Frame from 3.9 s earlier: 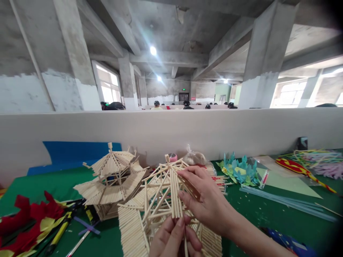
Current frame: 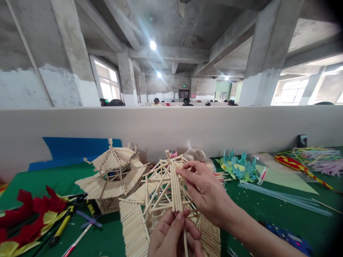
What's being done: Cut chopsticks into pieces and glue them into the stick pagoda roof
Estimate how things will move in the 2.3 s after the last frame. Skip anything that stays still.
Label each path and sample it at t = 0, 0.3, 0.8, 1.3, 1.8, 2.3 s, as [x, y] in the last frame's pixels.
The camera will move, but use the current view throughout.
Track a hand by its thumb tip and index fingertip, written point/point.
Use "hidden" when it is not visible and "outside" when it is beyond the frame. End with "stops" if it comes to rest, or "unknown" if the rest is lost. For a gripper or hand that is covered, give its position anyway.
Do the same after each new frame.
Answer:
wooden chopstick, cut to a short piece: [182, 214] [183, 216] [201, 249] outside outside outside
red and yellow scissors: [233, 253] [233, 253] [233, 253] outside outside outside
right hand: [187, 182]/[174, 172] [189, 180]/[175, 167] [287, 211]/[282, 196] outside outside outside

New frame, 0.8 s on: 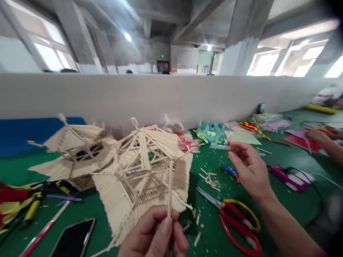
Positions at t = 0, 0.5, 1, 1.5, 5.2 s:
wooden chopstick, cut to a short piece: [164, 192] [180, 209] [195, 226] [206, 220] [218, 237]
red and yellow scissors: [232, 216] [232, 220] [238, 221] [236, 254] outside
right hand: [232, 155]/[231, 146] [244, 224]/[236, 210] [242, 228]/[238, 213] [242, 256]/[230, 233] outside/[219, 256]

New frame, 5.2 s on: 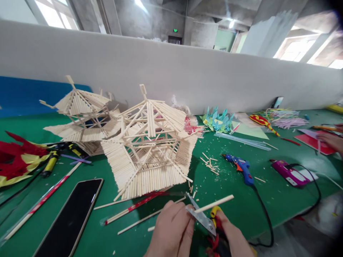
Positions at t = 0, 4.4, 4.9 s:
red and yellow scissors: [211, 230] [225, 191] [225, 191]

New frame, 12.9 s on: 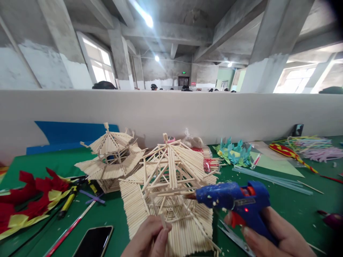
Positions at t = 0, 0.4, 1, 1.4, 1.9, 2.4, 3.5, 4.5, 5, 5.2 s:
wooden chopstick, cut to a short piece: hidden [175, 247] [197, 248] [188, 209] [178, 187] [187, 167] [178, 170] [180, 174] [192, 175] [182, 187]
blue hot glue gun: hidden [281, 210] [279, 222] stops

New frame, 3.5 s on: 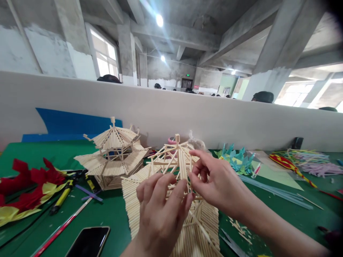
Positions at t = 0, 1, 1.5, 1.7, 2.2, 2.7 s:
wooden chopstick, cut to a short piece: [191, 173] [194, 178] [213, 180] [203, 193] [200, 183] [196, 180]
left hand: [187, 190]/[187, 183] [188, 198]/[190, 187] [182, 209]/[187, 196] [190, 209]/[202, 202] [198, 204]/[200, 213] [181, 202]/[183, 189]
right hand: [195, 175]/[187, 153] [199, 170]/[191, 157] [229, 196]/[233, 193] [219, 221]/[222, 220] [205, 194]/[203, 198] [197, 163]/[202, 173]

